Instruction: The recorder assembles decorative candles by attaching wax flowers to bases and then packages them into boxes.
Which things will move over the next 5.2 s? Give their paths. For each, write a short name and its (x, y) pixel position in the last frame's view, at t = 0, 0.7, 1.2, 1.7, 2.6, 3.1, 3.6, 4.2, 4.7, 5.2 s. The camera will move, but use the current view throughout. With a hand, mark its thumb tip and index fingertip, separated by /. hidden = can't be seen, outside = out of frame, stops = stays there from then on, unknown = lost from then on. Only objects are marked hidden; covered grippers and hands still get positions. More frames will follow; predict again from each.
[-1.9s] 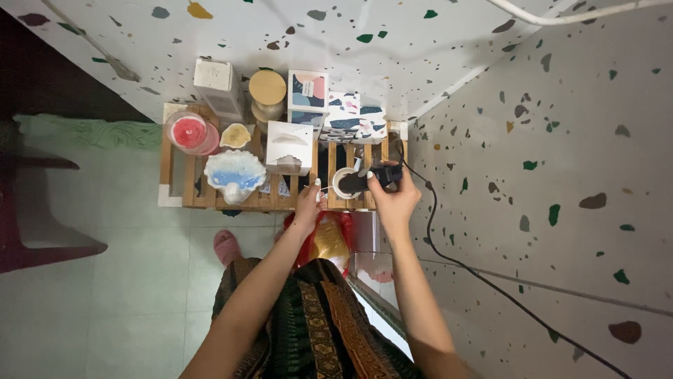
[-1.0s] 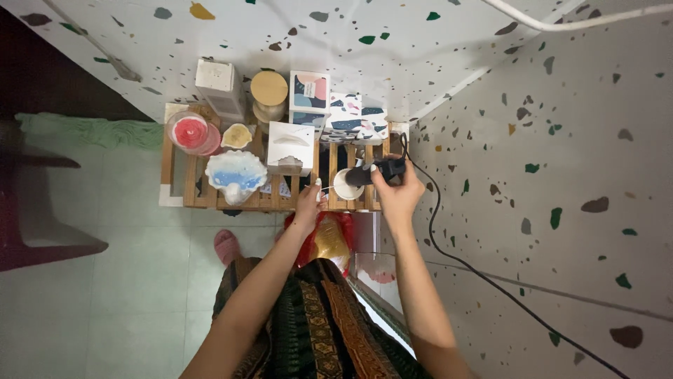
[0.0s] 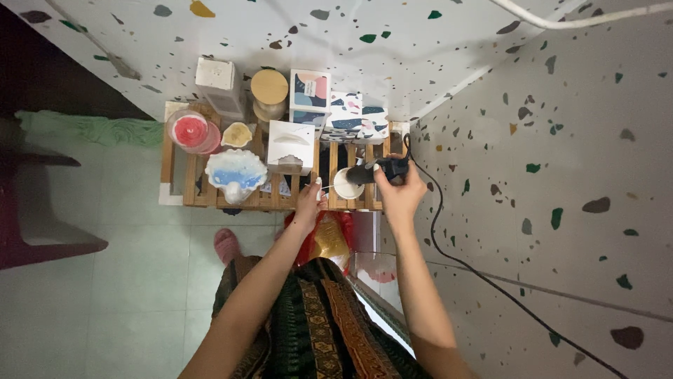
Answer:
black corded heat gun: (380, 171) (383, 170) (385, 175) (383, 175) (383, 175) (384, 175) (385, 174) (384, 174) (429, 185) (395, 192)
right hand: (379, 168)/(392, 164) (382, 168)/(393, 160) (386, 172)/(396, 161) (384, 172)/(397, 160) (382, 170)/(396, 162) (385, 170)/(397, 162) (386, 170)/(399, 162) (386, 169)/(396, 162) (445, 186)/(456, 181) (410, 226)/(400, 220)

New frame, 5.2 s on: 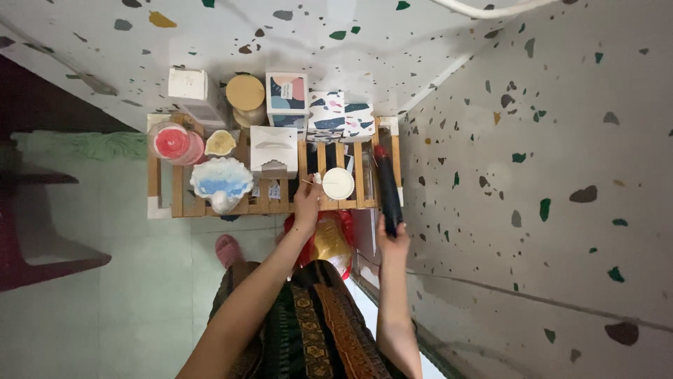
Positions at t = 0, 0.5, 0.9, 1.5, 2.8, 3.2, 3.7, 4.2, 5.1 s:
black corded heat gun: (388, 189) (380, 174) stops
left hand: (317, 182)/(313, 175) (341, 192)/(327, 162) (348, 199)/(346, 175) (344, 177)/(344, 173) (340, 172)/(339, 167) stops
right hand: (406, 223)/(395, 217) (386, 202)/(364, 202) (351, 191)/(352, 184) (353, 184)/(356, 180) (347, 184)/(353, 177) (349, 186)/(352, 178) (335, 190)/(346, 175) (335, 190)/(346, 176) (326, 198)/(355, 169)

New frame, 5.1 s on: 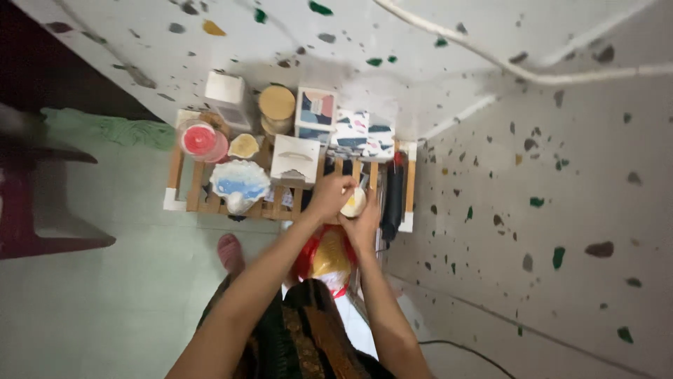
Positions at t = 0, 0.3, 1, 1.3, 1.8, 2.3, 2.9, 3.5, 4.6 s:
white candle in round ribbed jar: (352, 202) (355, 217) outside outside outside outside outside stops
small white and yellow wax flower: (351, 200) (355, 216) outside outside outside outside outside stops
left hand: (355, 189)/(354, 186) (350, 204)/(351, 199) outside outside outside outside outside outside outside
right hand: (338, 212)/(369, 188) (339, 229)/(374, 202) outside outside outside outside outside outside outside

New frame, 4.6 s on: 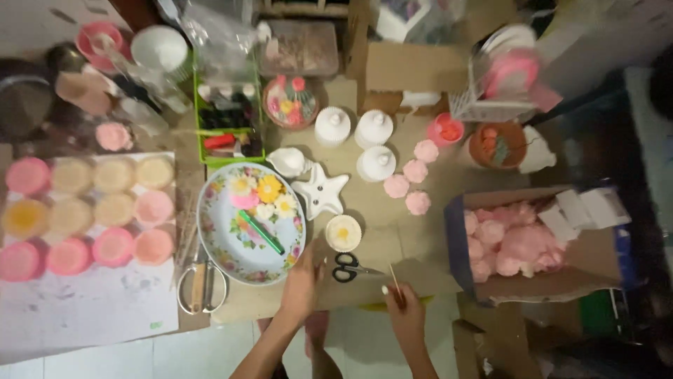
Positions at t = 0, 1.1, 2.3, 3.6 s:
thin wooden stick: (395, 280) (373, 237) (370, 247) (364, 241)
left hand: (323, 263)/(314, 241) (338, 262)/(337, 251) (342, 247)/(338, 243) (350, 251)/(348, 247)
right hand: (387, 291)/(390, 295) (388, 253)/(384, 239) (370, 249)/(370, 240) (372, 245)/(370, 239)

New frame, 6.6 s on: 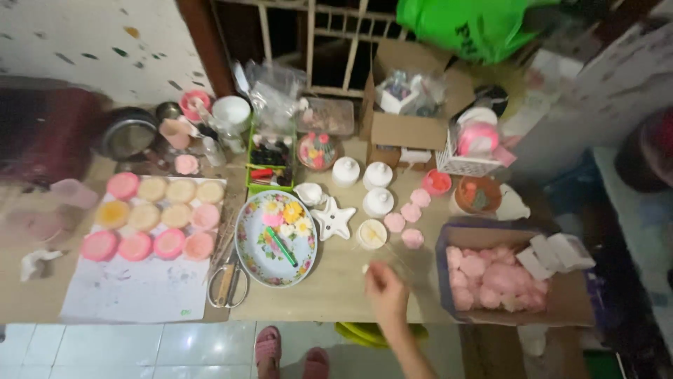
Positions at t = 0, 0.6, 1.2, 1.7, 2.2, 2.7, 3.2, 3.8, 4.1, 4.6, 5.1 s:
plastic measuring cup of pink wax: (44, 226) (44, 226) (44, 226) (44, 226) (44, 226) (44, 226) (39, 218) (42, 214) (52, 216) (51, 217) (36, 215)
right hand: (368, 273)/(371, 261) outside outside outside (326, 330)/(320, 330) (127, 271)/(136, 273) (16, 211)/(22, 207) (11, 218)/(15, 214) (15, 218)/(23, 216) (10, 216)/(18, 212) (23, 216)/(34, 212)

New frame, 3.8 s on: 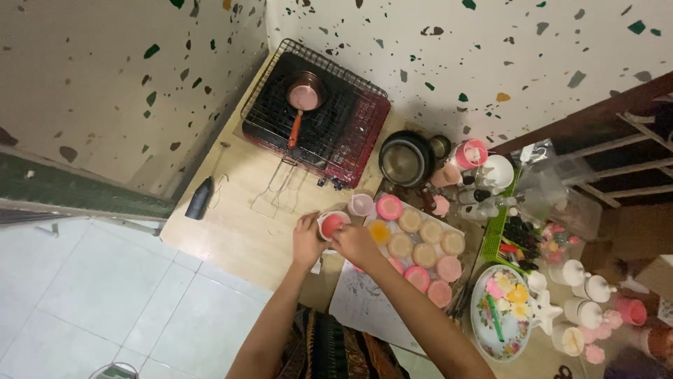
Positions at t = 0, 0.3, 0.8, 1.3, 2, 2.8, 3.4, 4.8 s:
plastic measuring cup of pink wax: (333, 225) (333, 225) (332, 226) (331, 226) (341, 220) (351, 228) (352, 229) (397, 272)
left hand: (332, 244)/(322, 219) (330, 246)/(320, 219) (331, 244)/(322, 220) (335, 248)/(324, 212) (344, 239)/(332, 206) (351, 247)/(343, 214) (351, 247)/(345, 213) (394, 294)/(400, 253)
right hand: (336, 237)/(339, 234) (336, 236)/(339, 235) (336, 235)/(338, 232) (333, 231)/(337, 227) (346, 230)/(349, 228) (360, 239)/(363, 237) (365, 241)/(369, 240) (404, 305)/(424, 278)

